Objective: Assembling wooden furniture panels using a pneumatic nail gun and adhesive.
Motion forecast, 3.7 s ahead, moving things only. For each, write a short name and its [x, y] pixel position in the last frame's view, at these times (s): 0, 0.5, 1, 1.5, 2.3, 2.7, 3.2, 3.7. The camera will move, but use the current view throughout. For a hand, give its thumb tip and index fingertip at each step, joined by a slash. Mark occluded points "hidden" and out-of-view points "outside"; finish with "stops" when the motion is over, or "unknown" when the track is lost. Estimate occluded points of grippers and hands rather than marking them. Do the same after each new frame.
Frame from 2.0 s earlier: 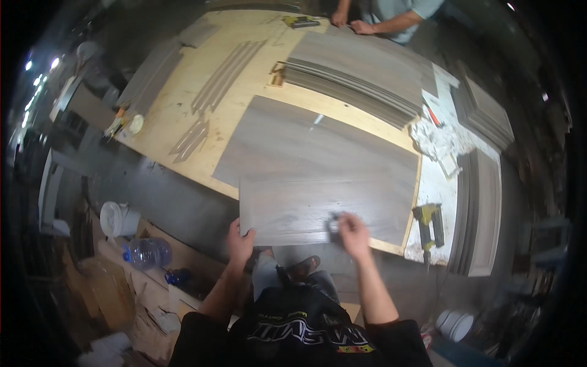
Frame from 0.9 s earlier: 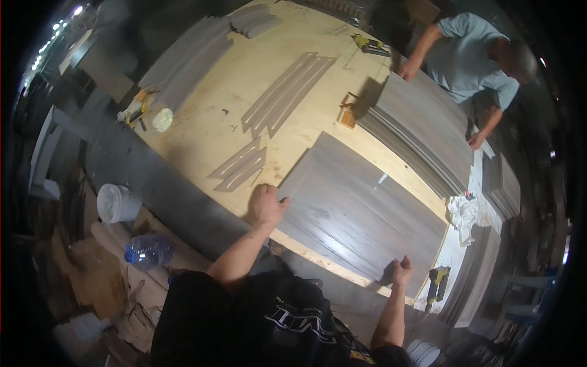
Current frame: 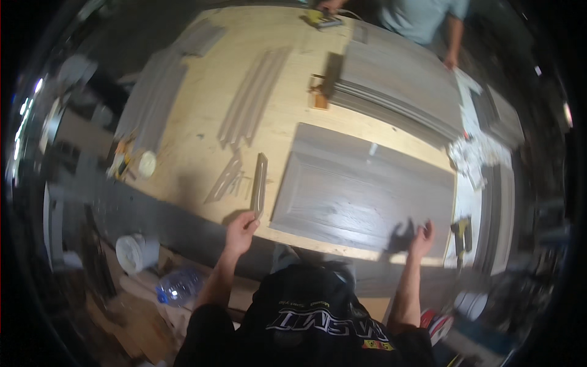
short mitered wooden trim strip: [260, 185] [411, 232] [409, 213] [408, 211] [408, 224] [416, 226] [422, 230] [417, 228]
left hand: [258, 224]/[256, 215] [371, 255]/[376, 244] [407, 191]/[409, 183] [404, 191]/[405, 185] [411, 200]/[409, 188] [418, 203]/[420, 191] [398, 255]/[414, 248] [396, 254]/[412, 246]
right hand: [418, 227]/[426, 221] [411, 232]/[412, 224] [405, 216]/[416, 208] [405, 215]/[415, 205] [395, 251]/[384, 259] [406, 254]/[393, 261] [412, 260]/[402, 265] [450, 228]/[459, 220]

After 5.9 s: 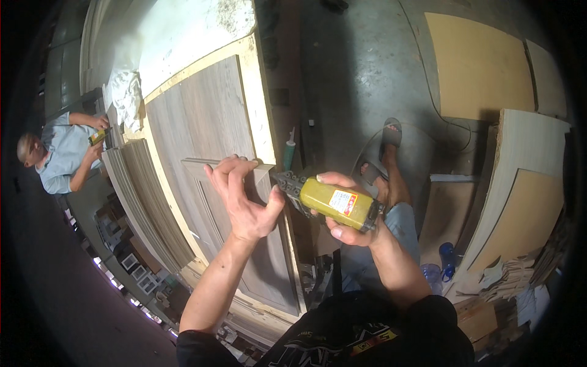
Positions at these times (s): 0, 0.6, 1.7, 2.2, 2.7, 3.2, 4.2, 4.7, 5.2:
gray wood-grain cabinet panel: [241, 234] [255, 233] [266, 258] [267, 263] [270, 263] [268, 266] [264, 266] [264, 263] [268, 249]
short mitered wooden trim strip: [226, 169] [239, 171] [282, 217] [298, 239] [304, 243] [307, 249] [309, 251] [318, 250] [324, 225]
yellow pneumatic nail gun: [332, 201] [383, 183] [391, 142] [390, 158] [376, 182] [335, 203] [332, 204] [384, 144] [219, 37]
left hand: [280, 191]/[256, 163] [302, 195]/[282, 174] [262, 195]/[231, 193] [290, 216]/[255, 206] [293, 211]/[263, 207] [301, 219]/[272, 214] [296, 220]/[271, 214] [294, 201]/[280, 200] [340, 262]/[322, 271]
right hand: [333, 232]/[322, 172] [387, 216]/[377, 152] [410, 177]/[377, 120] [414, 195]/[376, 139] [402, 220]/[364, 162] [355, 231]/[325, 186] [351, 230]/[318, 187] [402, 188]/[352, 126] [226, 47]/[182, 57]

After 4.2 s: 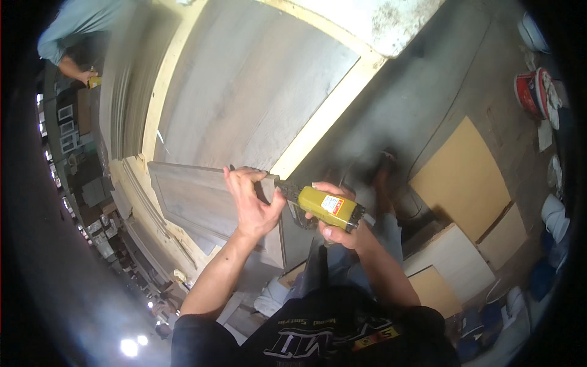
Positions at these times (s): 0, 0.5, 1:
short mitered wooden trim strip: [274, 223] [276, 223] [291, 207]
yellow pneumatic nail gun: [324, 206] [394, 206] [354, 18]
left hand: [277, 191]/[262, 175] [285, 175]/[275, 166] [280, 239]/[258, 236]
right hand: [322, 231]/[317, 184] [381, 235]/[387, 179] [356, 32]/outside

